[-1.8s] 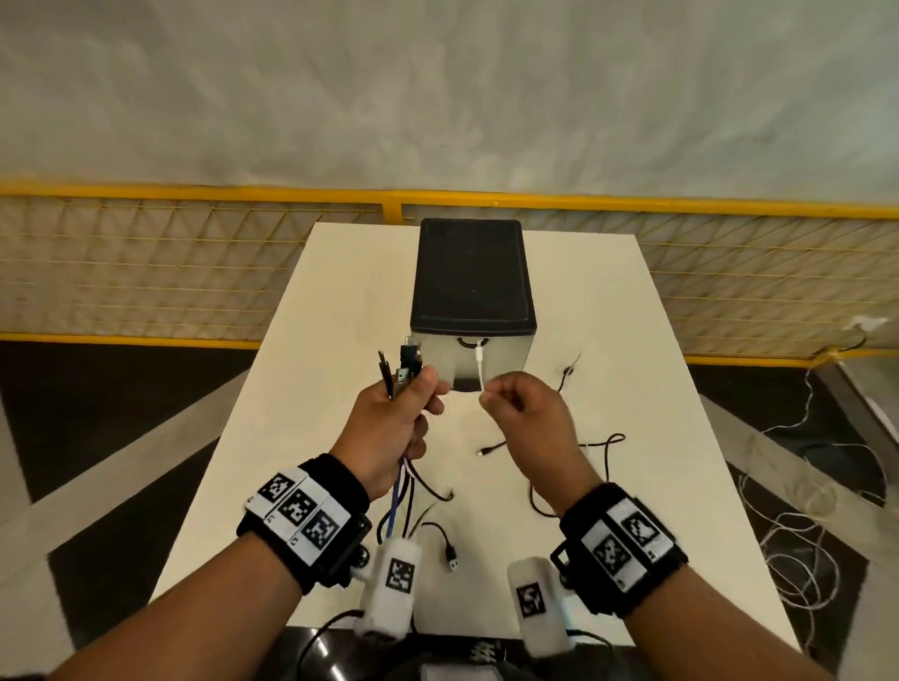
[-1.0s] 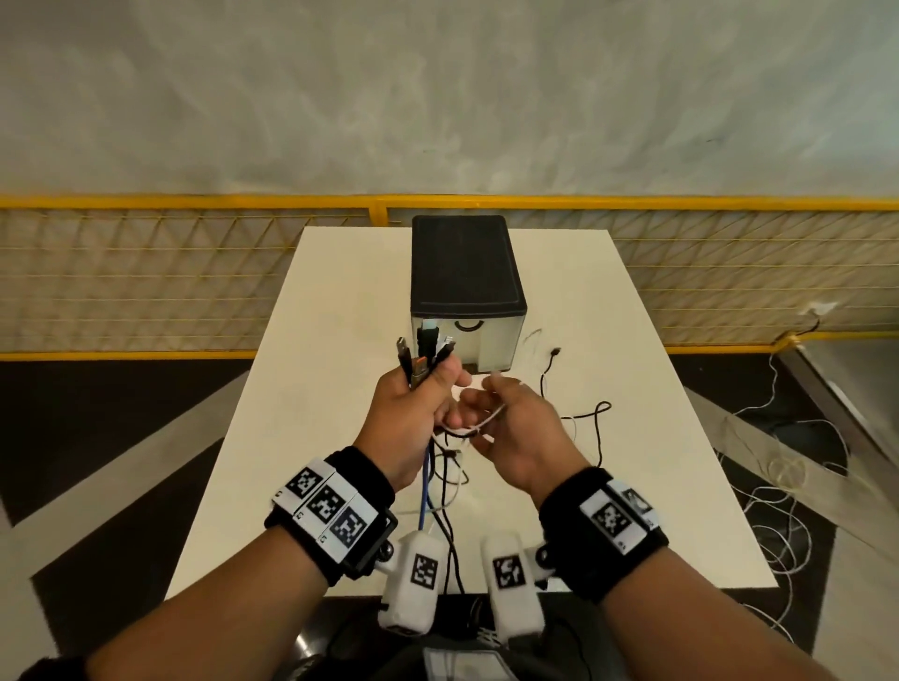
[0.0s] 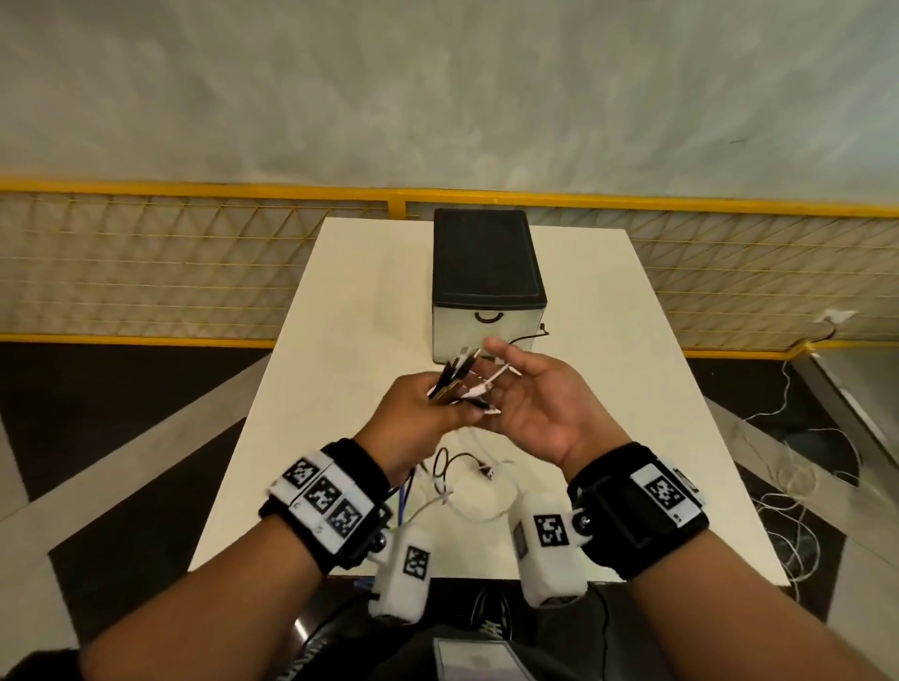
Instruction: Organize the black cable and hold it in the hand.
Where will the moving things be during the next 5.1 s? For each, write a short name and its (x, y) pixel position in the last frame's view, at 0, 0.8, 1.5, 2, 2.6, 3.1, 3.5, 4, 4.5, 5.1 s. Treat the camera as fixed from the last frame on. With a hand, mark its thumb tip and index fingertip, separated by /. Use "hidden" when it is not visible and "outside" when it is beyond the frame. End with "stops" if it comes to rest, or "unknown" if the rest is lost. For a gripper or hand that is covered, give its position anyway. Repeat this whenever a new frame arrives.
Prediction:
bundle of black, blue and white cables: (444, 393) (475, 383) (367, 430) (300, 363) (402, 353) (431, 353) (449, 354) (504, 345) (480, 362) (410, 338)
thin black cable: (528, 336) (528, 336) (528, 336) (528, 336) (528, 336) (555, 307) (569, 316) (582, 379) (539, 382) (491, 446)
thin white cable: (485, 498) (498, 504) (518, 385) (450, 473) (492, 436) (499, 379) (510, 393) (516, 438) (515, 455) (477, 402)
left hand: (474, 413)/(475, 399) (503, 411)/(507, 392) (412, 439)/(413, 424) (327, 302)/(318, 303) (431, 327)/(433, 353) (457, 343)/(446, 355) (476, 343)/(472, 346) (533, 324)/(539, 331) (503, 340)/(518, 354) (410, 238)/(429, 266)
right hand: (500, 349)/(483, 346) (493, 363)/(470, 356) (553, 357)/(535, 348) (550, 558)/(520, 567) (573, 358)/(576, 359) (565, 333)/(569, 331) (558, 320)/(559, 323) (532, 351)/(535, 347) (536, 398)/(542, 415) (514, 566)/(512, 573)

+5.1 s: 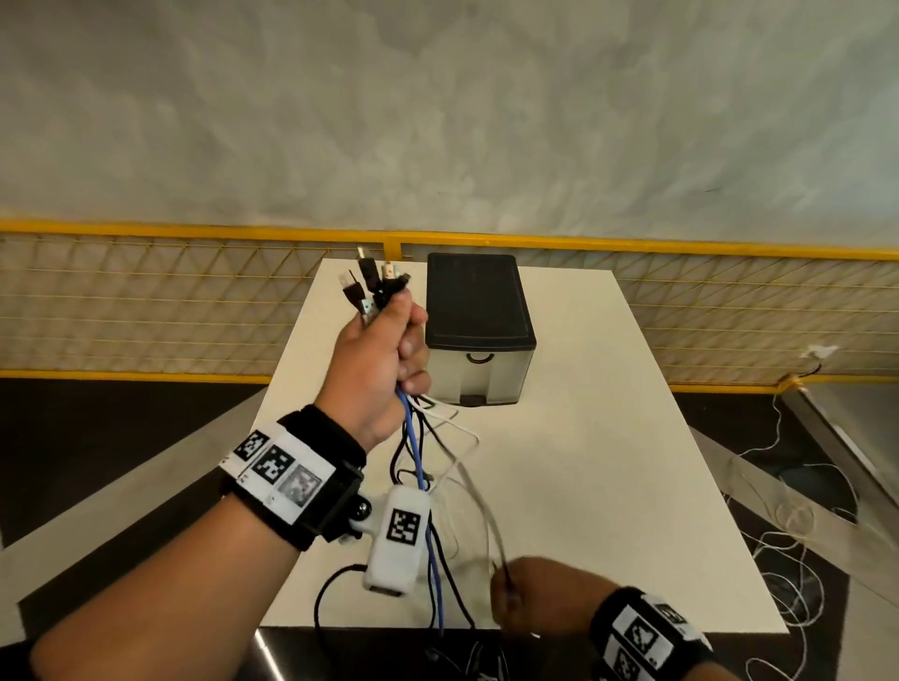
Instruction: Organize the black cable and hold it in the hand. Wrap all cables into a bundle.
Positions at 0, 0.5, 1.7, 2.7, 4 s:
bundle of black, blue and white cables: (402, 386) (445, 406) (444, 390) (467, 435) (479, 463)
thin black cable: (478, 498) (553, 510) hidden hidden hidden
thin white cable: (466, 449) (498, 544) hidden hidden hidden
left hand: (403, 292)/(421, 319) (469, 338)/(476, 374) (437, 227)/(453, 284) (462, 304)/(473, 372) (499, 470)/(503, 466)
right hand: (506, 617)/(505, 624) (515, 454)/(510, 393) (478, 587)/(471, 574) (445, 482)/(447, 483) (496, 461)/(516, 447)

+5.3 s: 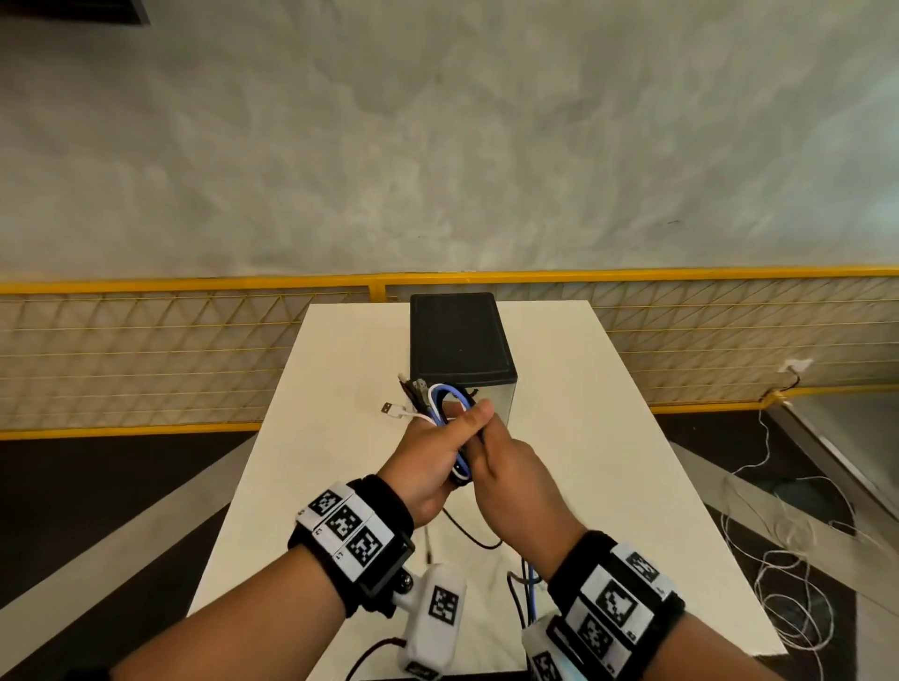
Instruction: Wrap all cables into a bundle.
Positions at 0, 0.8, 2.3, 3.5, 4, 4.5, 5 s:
bundle of black, blue and white cables: (449, 428) (440, 433) (448, 504) (447, 453) (453, 463) (450, 450) (455, 452)
left hand: (490, 404)/(492, 425) (465, 392)/(470, 412) (474, 541)/(469, 525) (484, 431)/(486, 440) (493, 463)/(496, 448) (479, 444)/(476, 448) (490, 441)/(487, 440)
right hand: (468, 430)/(459, 414) (451, 530)/(459, 522) (468, 532)/(473, 516) (470, 446)/(466, 428) (442, 545)/(467, 407) (438, 520)/(456, 431) (427, 527)/(458, 418)

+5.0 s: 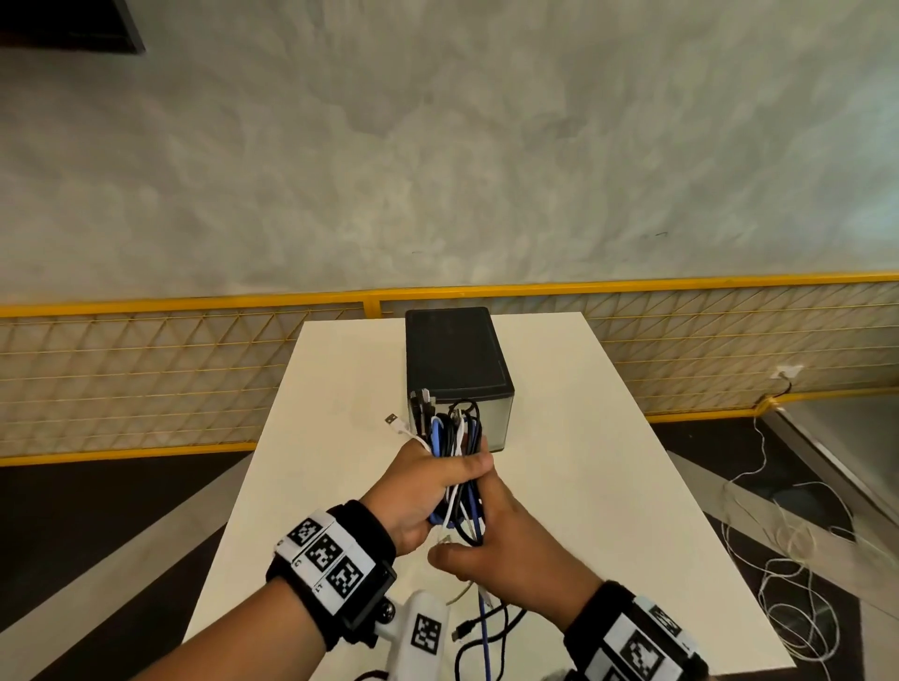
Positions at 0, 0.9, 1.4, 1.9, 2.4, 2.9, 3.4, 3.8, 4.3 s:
bundle of black, blue and white cables: (455, 470) (444, 465) (441, 469) (456, 509) (455, 508) (438, 473) (462, 466) (459, 469) (437, 440)
left hand: (489, 458)/(487, 456) (470, 450)/(467, 458) (473, 464)/(450, 478) (479, 534)/(477, 523) (479, 538)/(478, 520) (470, 473)/(451, 488) (501, 463)/(503, 459) (492, 484)/(502, 469) (463, 442)/(459, 447)
right hand: (429, 548)/(457, 436) (446, 576)/(437, 472) (465, 562)/(489, 575) (495, 521)/(498, 496) (483, 513)/(481, 486) (495, 463)/(488, 474) (502, 428)/(446, 443) (477, 453)/(461, 442) (441, 547)/(438, 511)

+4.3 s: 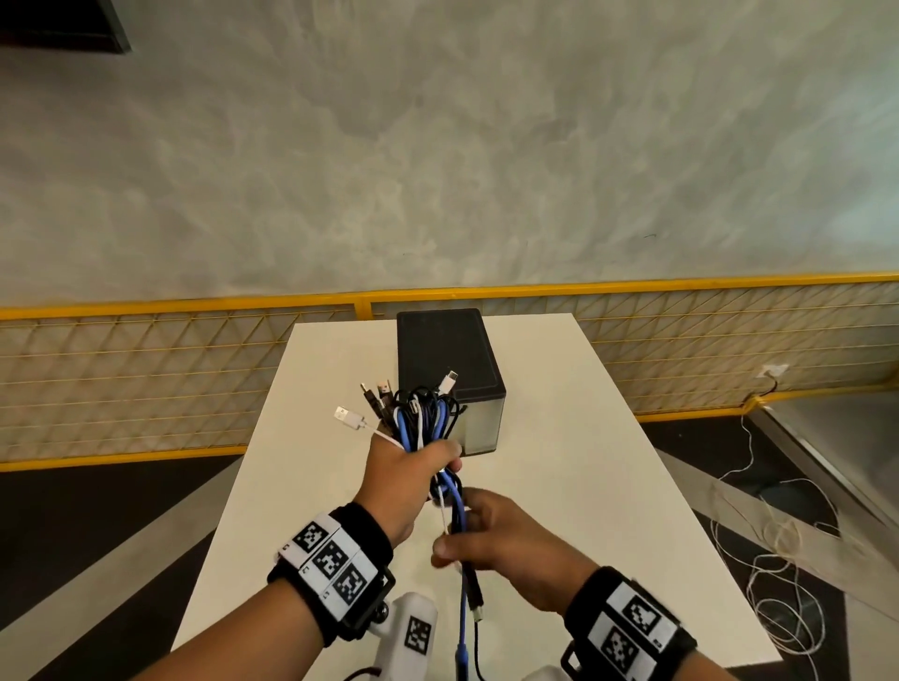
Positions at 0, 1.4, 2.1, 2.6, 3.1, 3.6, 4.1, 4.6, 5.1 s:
bundle of black, blue and white cables: (428, 442) (454, 498) (453, 503) (451, 476) (449, 479) (418, 441) (438, 499) (453, 526) (462, 516)
left hand: (455, 444)/(450, 449) (453, 539)/(453, 513) (466, 544)/(462, 528) (471, 491)/(478, 475) (487, 496)/(481, 476) (444, 450)/(450, 442) (455, 521)/(491, 488) (465, 574)/(467, 554) (484, 557)/(483, 527)
right hand: (433, 549)/(430, 513) (463, 524)/(460, 515) (478, 527)/(477, 490) (485, 437)/(472, 448) (488, 412)/(434, 434) (454, 525)/(462, 454) (449, 607)/(456, 600) (480, 548)/(475, 545) (489, 544)/(464, 534)

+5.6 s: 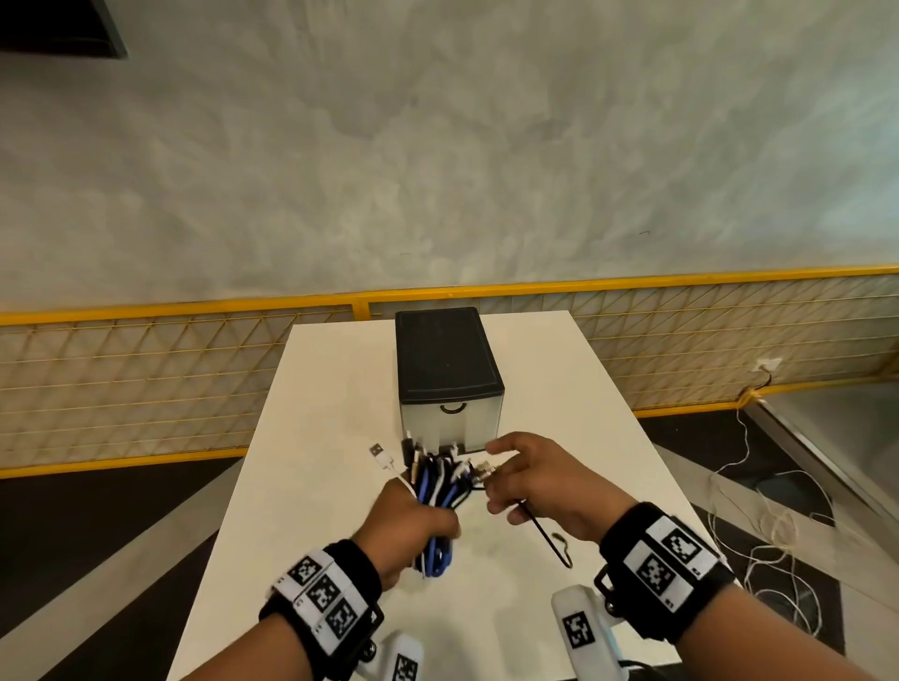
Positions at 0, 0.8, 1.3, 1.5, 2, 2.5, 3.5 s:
bundle of black, blue and white cables: (435, 506) (451, 488) (429, 472) (411, 453) (442, 492) (450, 473) (437, 440)
left hand: (457, 531)/(443, 519) (485, 498)/(485, 476) (460, 478)/(457, 473) (441, 458)/(431, 453) (473, 503)/(478, 488) (475, 482)/(477, 462) (452, 459)/(460, 433)
right hand: (490, 495)/(483, 455) (477, 486)/(439, 458) (478, 496)/(479, 448) (510, 485)/(507, 504) (491, 461)/(458, 463) (475, 469)/(448, 456) (460, 448)/(443, 446)

